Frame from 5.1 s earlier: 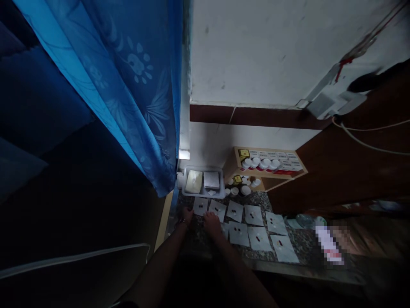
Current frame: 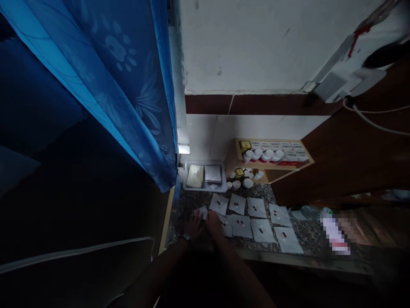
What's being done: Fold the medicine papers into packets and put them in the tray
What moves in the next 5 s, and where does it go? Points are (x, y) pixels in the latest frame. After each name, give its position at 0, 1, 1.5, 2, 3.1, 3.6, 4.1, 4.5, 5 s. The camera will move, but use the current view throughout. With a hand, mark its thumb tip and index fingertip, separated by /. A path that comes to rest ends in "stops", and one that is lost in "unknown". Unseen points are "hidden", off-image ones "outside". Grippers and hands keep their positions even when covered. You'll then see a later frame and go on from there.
right hand: (209, 216)/(207, 215) (206, 229)/(203, 222) (207, 227)/(205, 226) (207, 225)/(206, 225) (207, 221)/(205, 222) stops

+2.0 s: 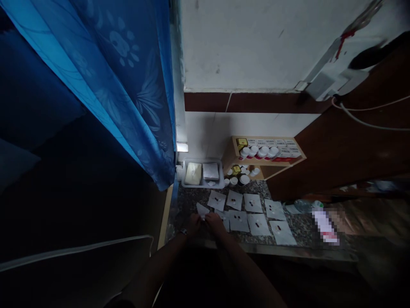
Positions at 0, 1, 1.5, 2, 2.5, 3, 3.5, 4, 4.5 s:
left hand: (199, 220)/(201, 223) (198, 217)/(199, 211) (199, 214)/(199, 212) stops
right hand: (206, 221)/(204, 221) (205, 217)/(204, 218) (204, 214)/(204, 214) (206, 214)/(204, 215) (205, 214)/(202, 215) (207, 215)/(204, 215) (205, 216)/(201, 211) (206, 219)/(201, 214) (200, 222)/(197, 214)

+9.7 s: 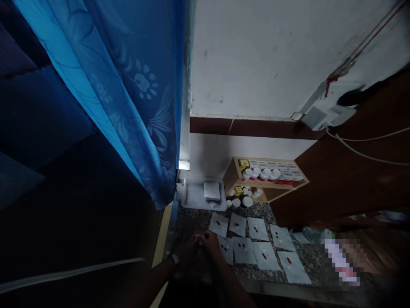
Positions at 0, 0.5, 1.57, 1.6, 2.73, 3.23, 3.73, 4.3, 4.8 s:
white medicine paper with pills: (199, 240) (201, 239) (204, 238) (203, 239) (200, 236) (202, 231) (203, 232) (205, 236) (203, 236)
left hand: (195, 253)/(202, 241) (195, 252)/(201, 240) (199, 255)/(205, 243) (199, 255)/(205, 243) (198, 240)/(201, 233) (197, 234)/(202, 232) (200, 238)/(203, 231) (204, 241)/(205, 241) (200, 240)/(203, 238)
right hand: (202, 236)/(201, 238) (202, 236)/(202, 238) (205, 237)/(204, 241) (205, 237)/(204, 241) (204, 233)/(203, 237) (204, 232)/(201, 229) (205, 231)/(204, 234) (205, 236)/(206, 238) (203, 235)/(204, 238)

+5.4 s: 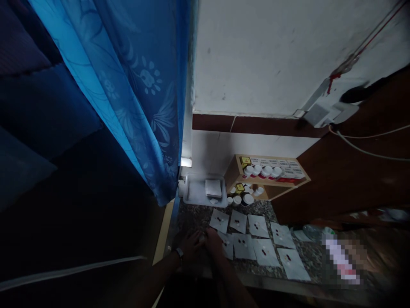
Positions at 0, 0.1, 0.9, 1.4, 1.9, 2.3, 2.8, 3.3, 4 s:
right hand: (207, 236)/(204, 235) (208, 236)/(204, 235) (205, 233)/(205, 235) (204, 237)/(203, 239) (203, 244)/(199, 237) (201, 253)/(199, 240) (208, 240)/(208, 237) (203, 238)/(205, 237) (203, 240)/(203, 243)

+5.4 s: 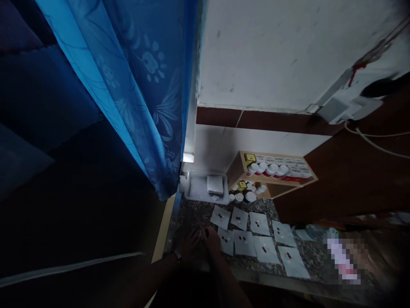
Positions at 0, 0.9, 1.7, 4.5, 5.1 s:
right hand: (204, 230)/(204, 234) (201, 235)/(199, 232) (204, 230)/(203, 233) (204, 240)/(204, 240) (201, 237)/(204, 243)

